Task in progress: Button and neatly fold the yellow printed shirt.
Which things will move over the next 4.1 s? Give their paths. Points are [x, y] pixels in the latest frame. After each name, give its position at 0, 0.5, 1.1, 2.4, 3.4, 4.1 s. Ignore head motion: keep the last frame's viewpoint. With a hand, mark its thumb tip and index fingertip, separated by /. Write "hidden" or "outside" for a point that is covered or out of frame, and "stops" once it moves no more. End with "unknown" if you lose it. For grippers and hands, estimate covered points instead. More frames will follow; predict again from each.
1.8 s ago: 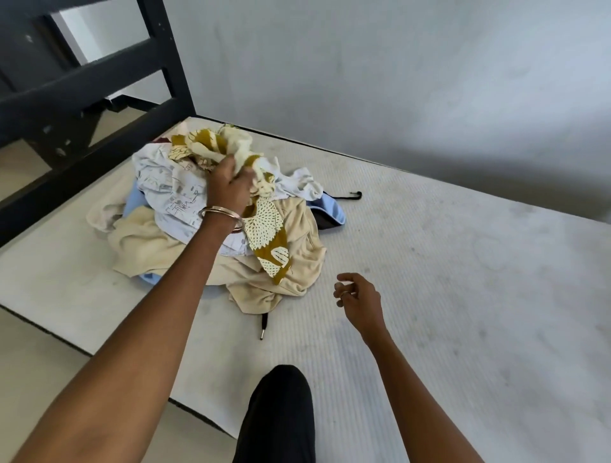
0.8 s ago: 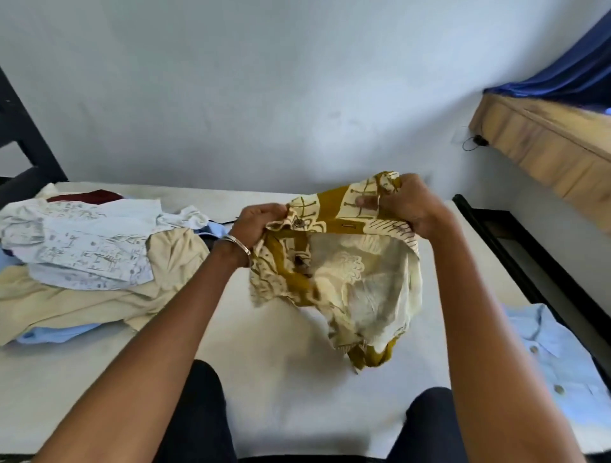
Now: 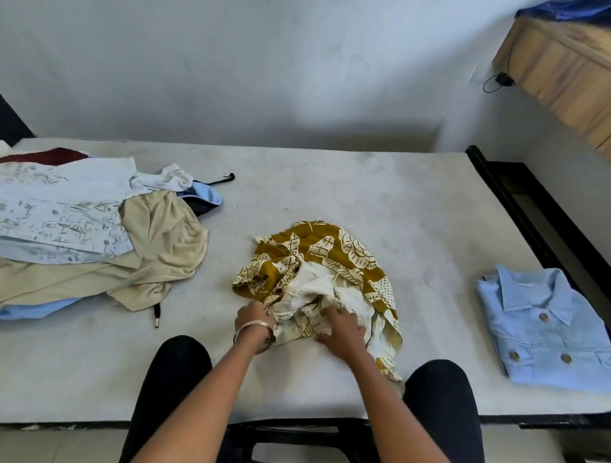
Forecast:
yellow printed shirt: [320, 282] [318, 281] [305, 312] [320, 292] [310, 328] [311, 330]
left hand: [272, 316]/[258, 312] [265, 312]/[261, 315] [274, 295]/[274, 284] [233, 231]/[233, 225] [294, 271]/[291, 264] [288, 261]/[300, 255]
right hand: [317, 335]/[324, 313] [335, 322]/[335, 303] [324, 334]/[322, 339] [397, 240]/[392, 250] [296, 279]/[302, 275] [302, 267]/[304, 268]

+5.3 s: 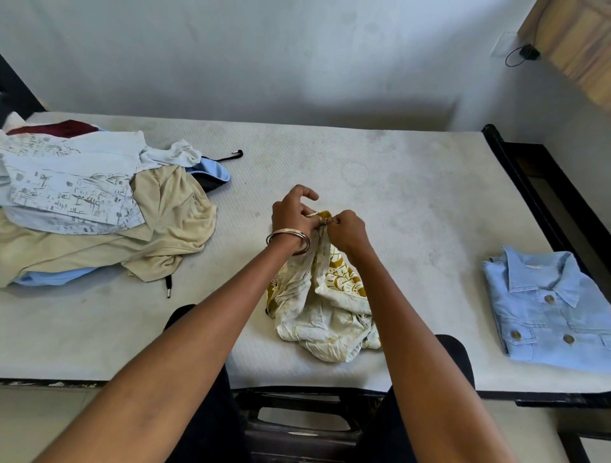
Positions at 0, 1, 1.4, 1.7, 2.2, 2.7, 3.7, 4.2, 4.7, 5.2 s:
yellow printed shirt: [323, 296] [323, 294] [324, 298] [331, 246] [332, 201] [323, 275] [324, 253] [325, 268] [329, 263] [325, 267]
left hand: [320, 220]/[314, 200] [317, 217]/[307, 205] [323, 237]/[313, 211] [302, 253]/[282, 232] [251, 214]/[242, 202] [304, 214]/[321, 187] [281, 224]/[273, 228] [272, 240]/[274, 232] [258, 223]/[258, 214] [254, 231]/[251, 217]
right hand: [332, 223]/[333, 236] [330, 221]/[325, 211] [325, 225]/[327, 223] [322, 133]/[325, 136] [455, 150]/[448, 165] [311, 225]/[308, 215] [352, 168]/[345, 178] [384, 214]/[370, 207] [399, 207]/[391, 202] [371, 224]/[368, 214]

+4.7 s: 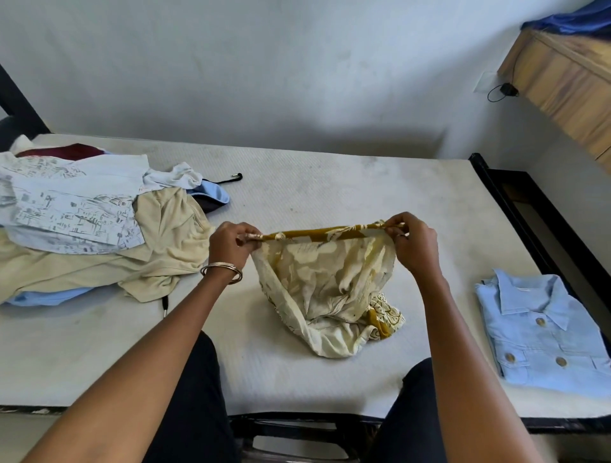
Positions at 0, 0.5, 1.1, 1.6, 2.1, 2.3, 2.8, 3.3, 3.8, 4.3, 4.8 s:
yellow printed shirt: [327, 284] [323, 289] [316, 298] [318, 297] [321, 298] [323, 298] [325, 298] [327, 298] [328, 298] [326, 299] [318, 258]
left hand: [258, 245]/[258, 236] [254, 252]/[251, 239] [276, 293]/[252, 269] [276, 296]/[274, 297] [291, 282]/[283, 277] [299, 285]/[294, 280] [301, 288]/[296, 283] [302, 292]/[303, 283] [312, 290]/[307, 285] [290, 259]/[296, 268] [302, 290]/[298, 290]
right hand: [393, 231]/[385, 226] [367, 247]/[364, 238] [340, 281]/[352, 261] [332, 290]/[340, 293] [311, 278]/[313, 276] [312, 285]/[307, 281] [312, 294]/[309, 280] [314, 292]/[314, 281] [316, 285]/[314, 275] [317, 268]/[312, 263] [354, 251]/[347, 240]

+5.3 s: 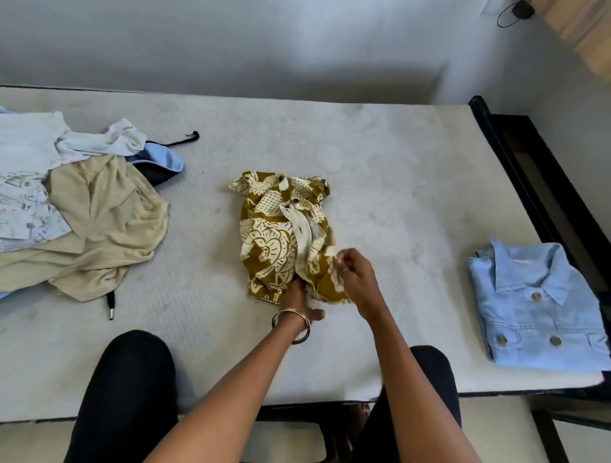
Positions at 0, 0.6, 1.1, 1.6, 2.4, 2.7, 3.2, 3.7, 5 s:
yellow printed shirt: [288, 237] [287, 224] [273, 255] [276, 327] [283, 105] [282, 261] [281, 281] stops
left hand: [330, 314]/[303, 278] [236, 203]/[241, 182] [168, 234]/[176, 222] [179, 329]/[164, 327] [122, 79]/[116, 44] [153, 292]/[165, 282] [208, 349]/[206, 322] [257, 361]/[274, 339] [274, 329]/[273, 327]
right hand: [342, 261]/[335, 261] [352, 192]/[351, 188] [366, 239]/[360, 230] [371, 329]/[373, 320] [399, 132]/[406, 106] [381, 302]/[367, 290] [355, 343]/[349, 329] [305, 360]/[305, 356] [289, 332]/[285, 329]

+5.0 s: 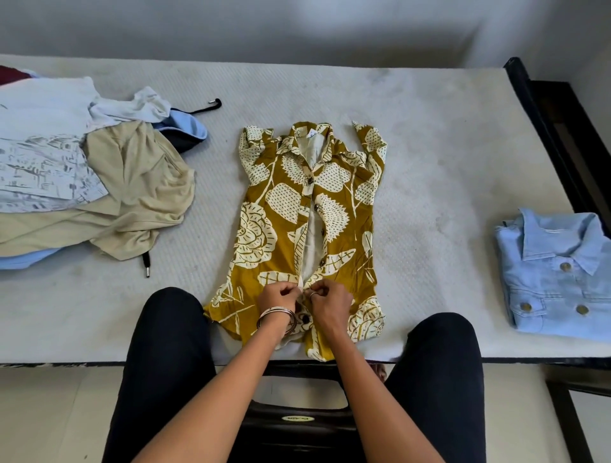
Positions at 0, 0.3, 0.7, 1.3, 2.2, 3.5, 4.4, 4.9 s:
left hand: [299, 290]/[298, 289] [302, 287]/[298, 283] [305, 288]/[301, 282] [309, 291]/[307, 286] [298, 282]/[300, 284] [302, 257]/[302, 257] [302, 258]/[303, 256] [293, 248]/[287, 254]
right hand: [313, 293]/[310, 290] [317, 294]/[313, 295] [314, 288]/[312, 288] [316, 287]/[315, 286] [316, 288]/[313, 285] [310, 260]/[309, 257] [313, 260]/[311, 252] [318, 261]/[319, 256]

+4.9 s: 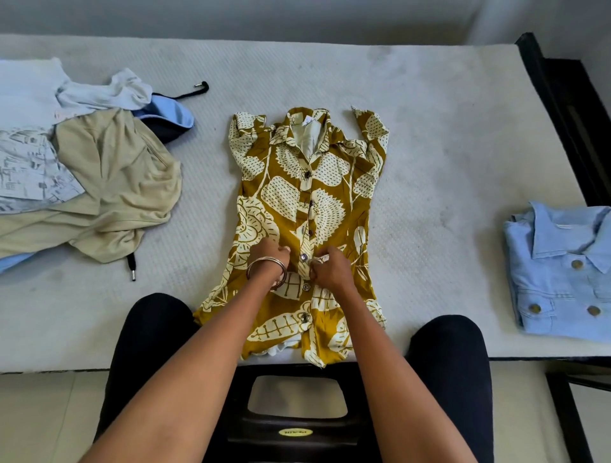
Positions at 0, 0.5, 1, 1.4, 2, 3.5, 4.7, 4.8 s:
left hand: [288, 248]/[282, 254] [305, 232]/[293, 225] [300, 228]/[298, 230] [305, 232]/[303, 231] [305, 232]/[303, 232] [304, 206]/[298, 203] [309, 212]/[305, 210] [309, 212]/[305, 209]
right hand: [316, 261]/[316, 256] [319, 237]/[312, 230] [315, 237]/[312, 235] [309, 234]/[309, 232] [312, 229]/[310, 229] [311, 206]/[308, 203] [316, 207]/[314, 206] [316, 207]/[314, 206]

